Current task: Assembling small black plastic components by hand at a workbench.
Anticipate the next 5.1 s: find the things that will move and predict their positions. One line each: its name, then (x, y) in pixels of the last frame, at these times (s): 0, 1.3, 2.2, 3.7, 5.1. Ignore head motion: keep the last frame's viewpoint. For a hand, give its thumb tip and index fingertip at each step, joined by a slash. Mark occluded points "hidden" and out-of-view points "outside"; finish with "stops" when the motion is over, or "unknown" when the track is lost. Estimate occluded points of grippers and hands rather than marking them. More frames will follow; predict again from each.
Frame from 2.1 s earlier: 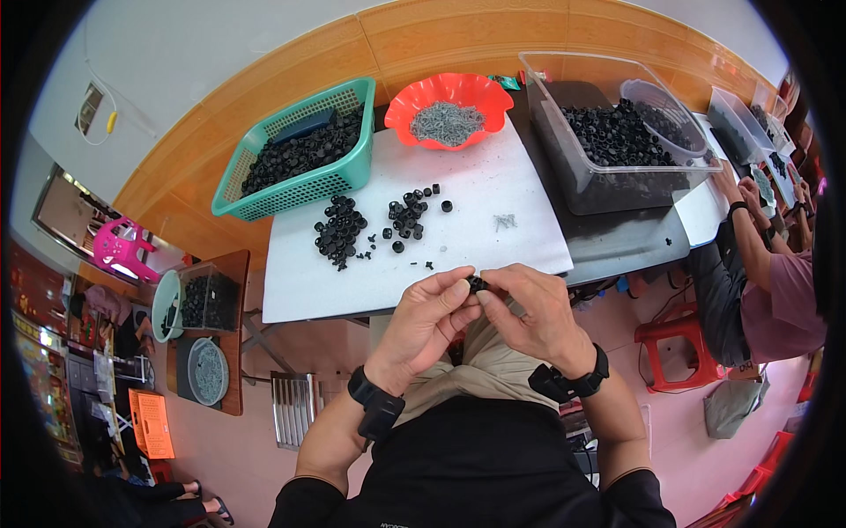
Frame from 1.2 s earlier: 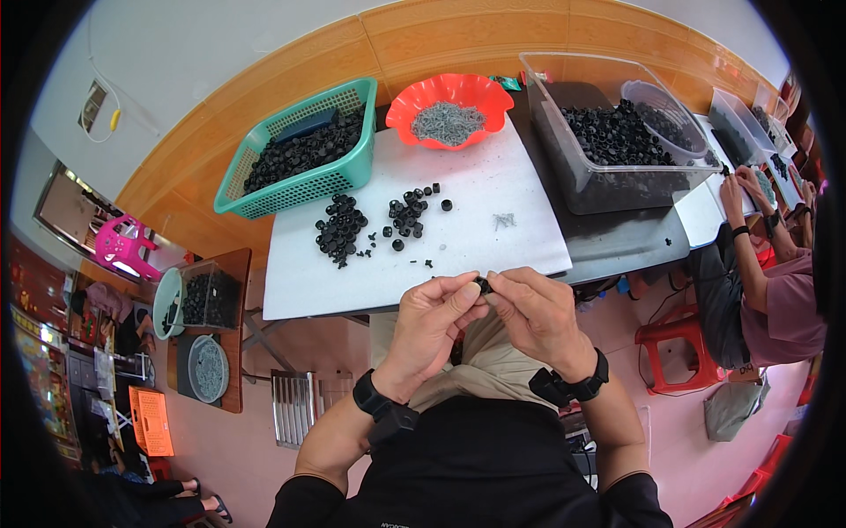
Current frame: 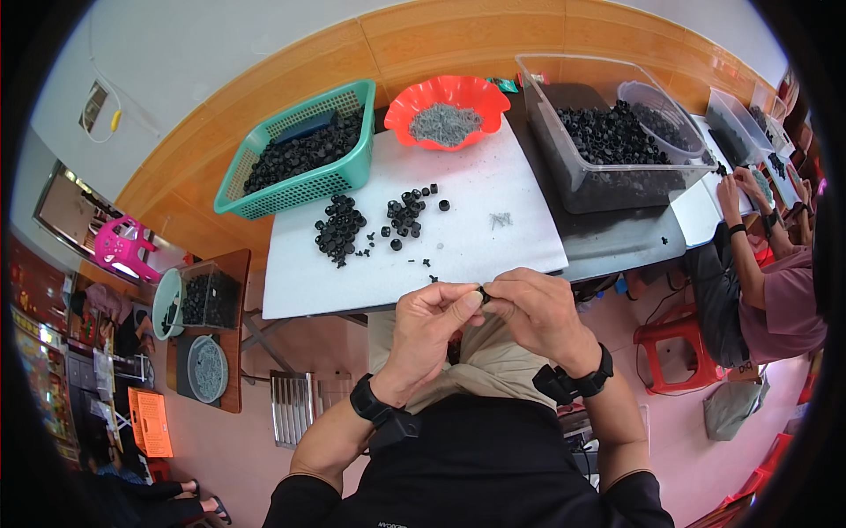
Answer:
round black plastic assembly: (482, 294) (483, 322) (475, 285) (448, 137) (448, 137)
left hand: (473, 296)/(480, 287) (481, 325)/(474, 321) (438, 319)/(437, 313) (405, 313)/(400, 308) (422, 308)/(418, 304)
right hand: (493, 304)/(491, 286) (479, 344)/(476, 318) (461, 301)/(458, 278) (488, 203)/(484, 193) (446, 194)/(431, 187)

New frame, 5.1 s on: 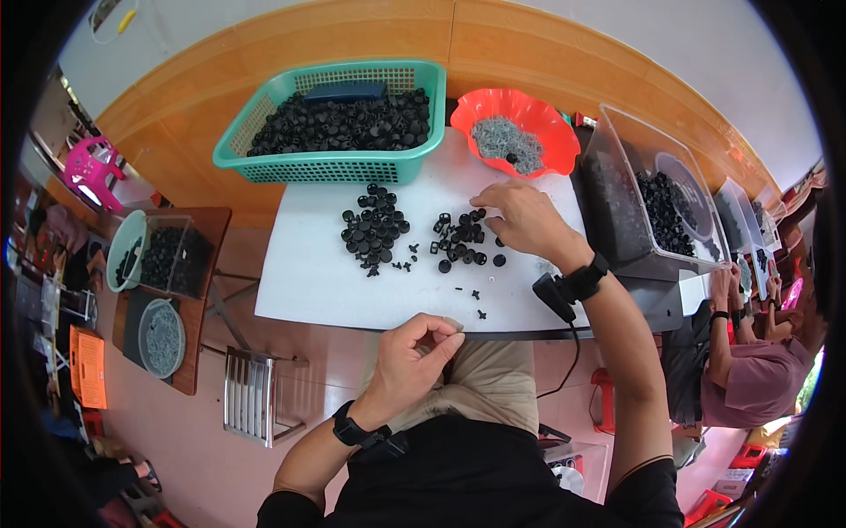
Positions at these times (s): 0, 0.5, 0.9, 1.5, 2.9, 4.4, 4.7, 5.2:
small black plastic housing: hidden (486, 252) (470, 337) (480, 348) (472, 318) (496, 335) (501, 334) (505, 331)
left hand: (457, 339)/(451, 333) (455, 332)/(453, 320) (456, 336)/(462, 321) (473, 353)/(479, 340) (456, 322)/(465, 310) (481, 334)/(486, 331) (486, 331)/(496, 325) (488, 328)/(500, 320)
right hand: (496, 218)/(481, 205) (494, 263)/(487, 245) (470, 349)/(465, 326) (543, 273)/(546, 266) (482, 335)/(484, 326) (492, 347)/(497, 321) (498, 347)/(500, 321) (503, 343)/(509, 322)

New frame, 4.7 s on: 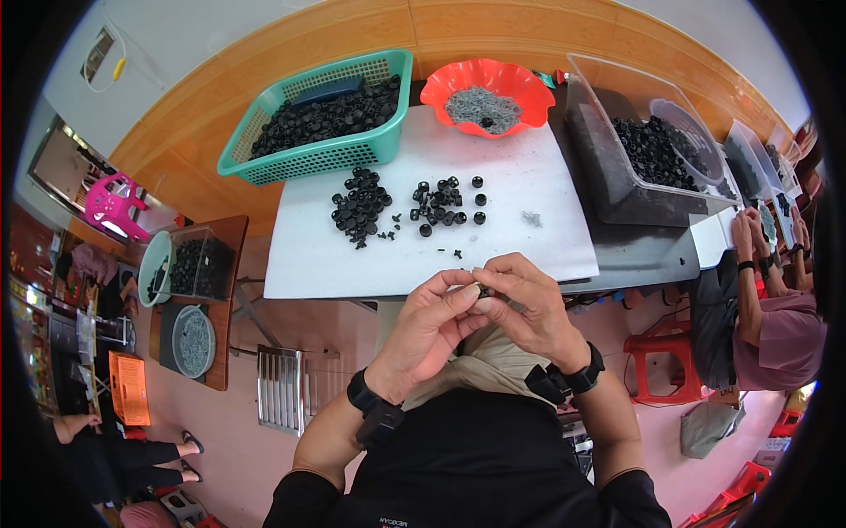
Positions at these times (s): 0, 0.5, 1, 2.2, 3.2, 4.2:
small black plastic housing: (481, 289) (486, 286) (486, 288) (534, 261) (527, 258) (517, 265)
round black plastic cap: (480, 218) (480, 218) (480, 218) hidden (505, 260) (499, 265)
left hand: (466, 287)/(477, 281) (468, 285)/(482, 276) (467, 284)/(476, 281) (479, 228)/(473, 219) (506, 273)/(505, 254) (479, 267)/(489, 258)
right hand: (481, 303)/(476, 274) (486, 298)/(486, 275) (486, 299)/(490, 278) (527, 271)/(535, 254) (521, 268)/(526, 250) (513, 275)/(519, 256)

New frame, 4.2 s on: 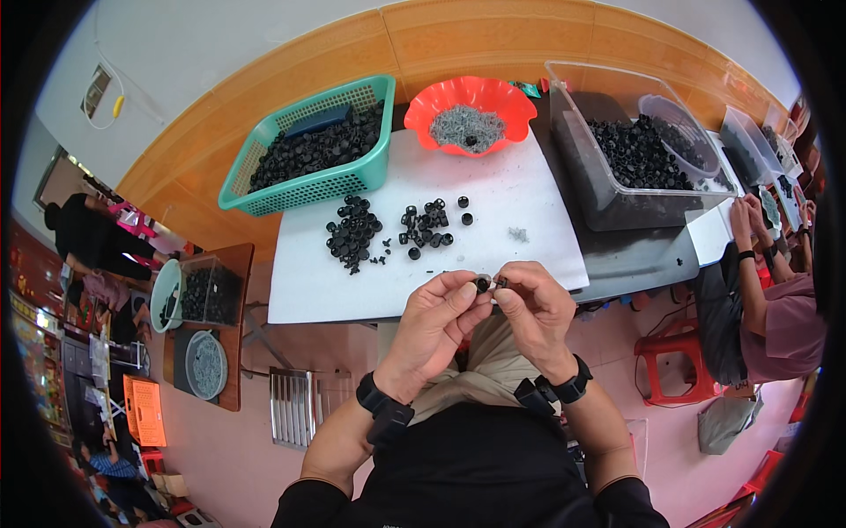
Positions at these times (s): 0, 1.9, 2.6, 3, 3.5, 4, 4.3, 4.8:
small black plastic housing: (501, 282) (498, 303) (501, 308) (500, 309) (501, 311) (502, 313) (505, 313) (507, 318)
round black plastic cap: (481, 284) (494, 302) (499, 307) (498, 307) (499, 311) (502, 313) (505, 313) (509, 317)
left hand: (464, 286)/(474, 277) (476, 307)/(485, 293) (483, 315)/(490, 297) (481, 314)/(488, 299) (485, 318)/(491, 301) (486, 321)/(492, 307) (491, 318)/(496, 304) (494, 323)/(498, 310)
right hand: (497, 293)/(502, 273) (499, 314)/(504, 294) (502, 318)/(509, 302) (501, 320)/(508, 304) (500, 320)/(508, 304) (504, 322)/(511, 309) (506, 322)/(514, 310) (512, 324)/(515, 316)

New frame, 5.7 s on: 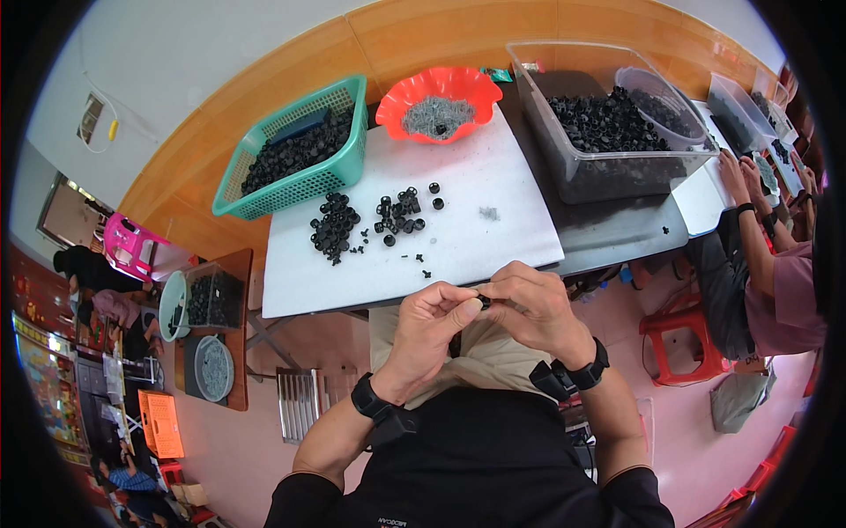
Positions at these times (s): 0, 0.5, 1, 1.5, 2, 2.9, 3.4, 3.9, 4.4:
round black plastic assembly: (440, 129) (440, 129) (440, 129) (440, 129) (440, 129) (451, 120) (457, 115) (365, 106) hidden
small black plastic housing: (485, 302) (479, 317) (451, 326) (453, 306) hidden hidden hidden hidden hidden
round black plastic cap: (482, 302) (477, 317) (449, 326) (451, 306) hidden hidden hidden hidden hidden
left hand: (473, 305)/(476, 298) (466, 317)/(467, 309) (439, 325)/(440, 316) (439, 312)/(442, 302) (412, 307)/(414, 305) (405, 332)/(409, 325) (407, 338)/(410, 331) (406, 337)/(408, 330) (401, 333)/(404, 326)
right hand: (487, 311)/(483, 290) (474, 330)/(474, 303) (445, 338)/(443, 316) (452, 320)/(453, 301) (399, 182)/(402, 164) (466, 134)/(464, 130) (464, 119)/(462, 111) (376, 120)/(385, 110) (400, 199)/(388, 199)

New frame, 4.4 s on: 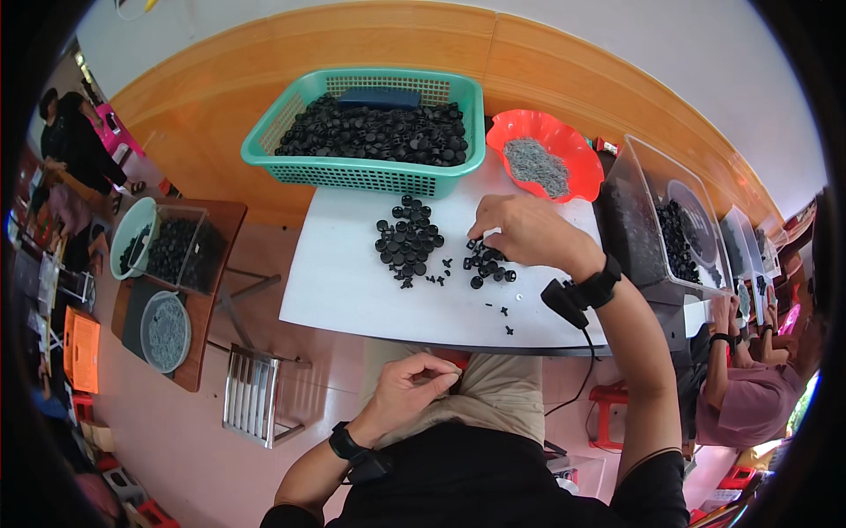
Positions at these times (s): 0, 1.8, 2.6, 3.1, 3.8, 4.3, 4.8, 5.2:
small black plastic housing: hidden (493, 331) (502, 358) (503, 361) (503, 364) (504, 363) (508, 356) (511, 364)
left hand: (452, 376)/(455, 369) (469, 354)/(472, 339) (498, 365)/(496, 354) (499, 370)/(497, 358) (499, 374)/(497, 363) (500, 371)/(498, 360) (500, 365)/(501, 352) (501, 372)/(505, 357)
right hand: (493, 238)/(480, 232) (504, 339)/(509, 320) (572, 288)/(569, 282) (571, 291)/(569, 284) (572, 272)/(567, 264) (582, 284)/(576, 278) (533, 362)/(529, 357) (525, 371)/(521, 369)

